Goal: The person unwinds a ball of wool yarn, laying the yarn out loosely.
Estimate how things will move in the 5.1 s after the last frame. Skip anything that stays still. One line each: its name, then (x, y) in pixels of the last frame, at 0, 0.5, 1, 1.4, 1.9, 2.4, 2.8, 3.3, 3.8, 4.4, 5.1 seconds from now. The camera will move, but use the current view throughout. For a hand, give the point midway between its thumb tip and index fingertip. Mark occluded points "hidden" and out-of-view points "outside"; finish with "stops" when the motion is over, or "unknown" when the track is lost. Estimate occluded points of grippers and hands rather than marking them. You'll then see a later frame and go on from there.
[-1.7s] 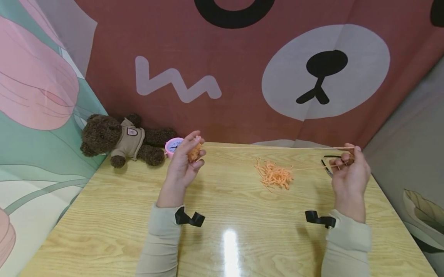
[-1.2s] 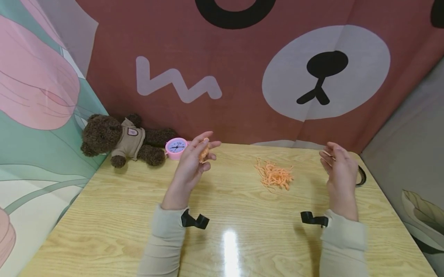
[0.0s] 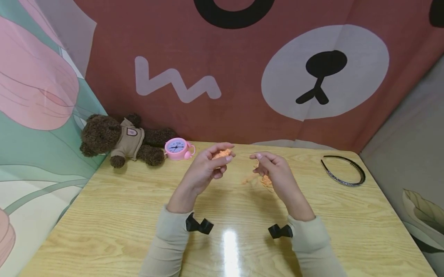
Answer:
small orange yarn ball: (223, 155) (220, 154) (218, 150) (215, 154) (209, 151) (213, 150) (226, 159) (226, 154) (220, 147) (214, 148) (204, 143)
left hand: (235, 152) (231, 150) (222, 145) (220, 146) (214, 144) (220, 143) (234, 149) (230, 147) (223, 145) (216, 143) (206, 136)
right hand: (255, 157) (272, 148) (309, 139) (333, 140) (346, 144) (325, 142) (267, 151) (241, 173) (273, 151) (303, 142) (305, 142)

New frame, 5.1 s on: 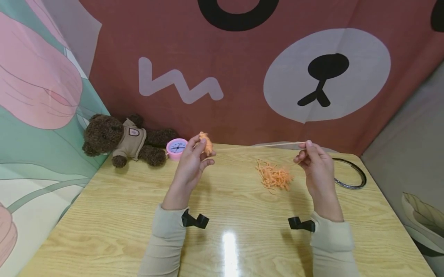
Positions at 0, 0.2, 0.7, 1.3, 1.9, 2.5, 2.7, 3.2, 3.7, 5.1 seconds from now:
small orange yarn ball: (206, 144) (206, 143) (207, 143) (200, 142) (191, 139) (204, 143) (217, 148) (237, 165) (228, 158) (214, 147)
left hand: (208, 137) (208, 138) (206, 138) (200, 136) (187, 134) (203, 138) (218, 144) (240, 157) (232, 153) (224, 148)
right hand: (306, 144) (315, 143) (334, 143) (345, 143) (353, 148) (320, 149) (296, 147) (240, 168) (265, 155) (296, 145)

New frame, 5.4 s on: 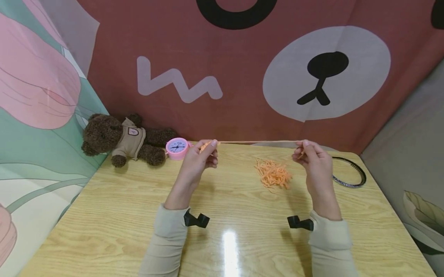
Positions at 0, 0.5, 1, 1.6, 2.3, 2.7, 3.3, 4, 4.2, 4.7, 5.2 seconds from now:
small orange yarn ball: (206, 146) (201, 144) (197, 141) (194, 139) (229, 155) (221, 151) (218, 148) (211, 146) (207, 145) (198, 141) (186, 142)
left hand: (220, 144) (211, 141) (202, 137) (199, 137) (234, 151) (230, 149) (226, 147) (219, 143) (214, 142) (200, 137) (189, 134)
right hand: (302, 142) (327, 140) (353, 144) (356, 149) (243, 160) (247, 163) (277, 147) (315, 140) (325, 139) (346, 141) (360, 145)

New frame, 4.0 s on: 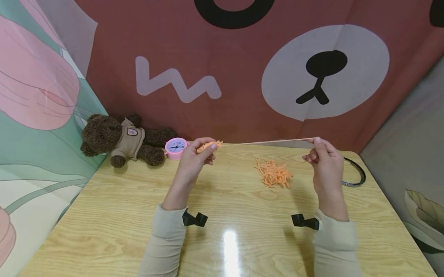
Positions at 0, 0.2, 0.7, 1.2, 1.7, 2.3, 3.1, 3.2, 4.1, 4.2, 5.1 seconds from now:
small orange yarn ball: (210, 146) (206, 145) (197, 141) (185, 142) (195, 142) (218, 151) (219, 153) (218, 152) (216, 146) (215, 143) (204, 137)
left hand: (217, 143) (213, 142) (199, 137) (188, 134) (200, 141) (225, 148) (229, 151) (226, 149) (218, 144) (216, 143) (207, 137)
right hand: (314, 139) (324, 139) (345, 139) (359, 144) (334, 145) (270, 151) (253, 159) (257, 157) (289, 145) (293, 144) (301, 142)

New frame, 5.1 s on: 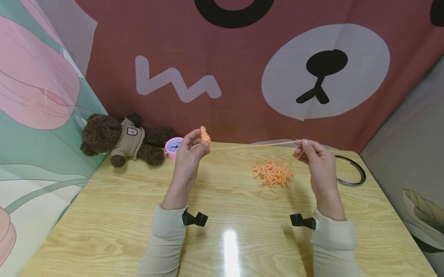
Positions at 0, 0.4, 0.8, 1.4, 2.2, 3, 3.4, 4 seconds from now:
small orange yarn ball: (205, 137) (195, 139) (190, 139) (205, 139) (234, 152) (217, 147) (213, 143) (202, 141)
left hand: (207, 137) (201, 135) (193, 135) (202, 139) (237, 150) (221, 145) (213, 141) (201, 137)
right hand: (302, 142) (320, 140) (343, 144) (321, 145) (241, 172) (290, 145) (327, 139) (368, 145)

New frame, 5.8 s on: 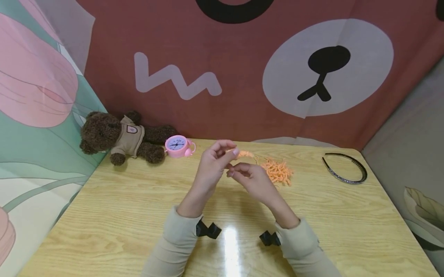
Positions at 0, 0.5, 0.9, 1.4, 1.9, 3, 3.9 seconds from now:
small orange yarn ball: (242, 154) (236, 147) (221, 146) (278, 164) (260, 178) (228, 156) (216, 142)
left hand: (239, 148) (231, 144) (225, 140) (231, 146) (258, 164) (239, 158) (227, 144)
right hand: (230, 172) (263, 151) (277, 146) (287, 142) (265, 154) (330, 134) (306, 141)

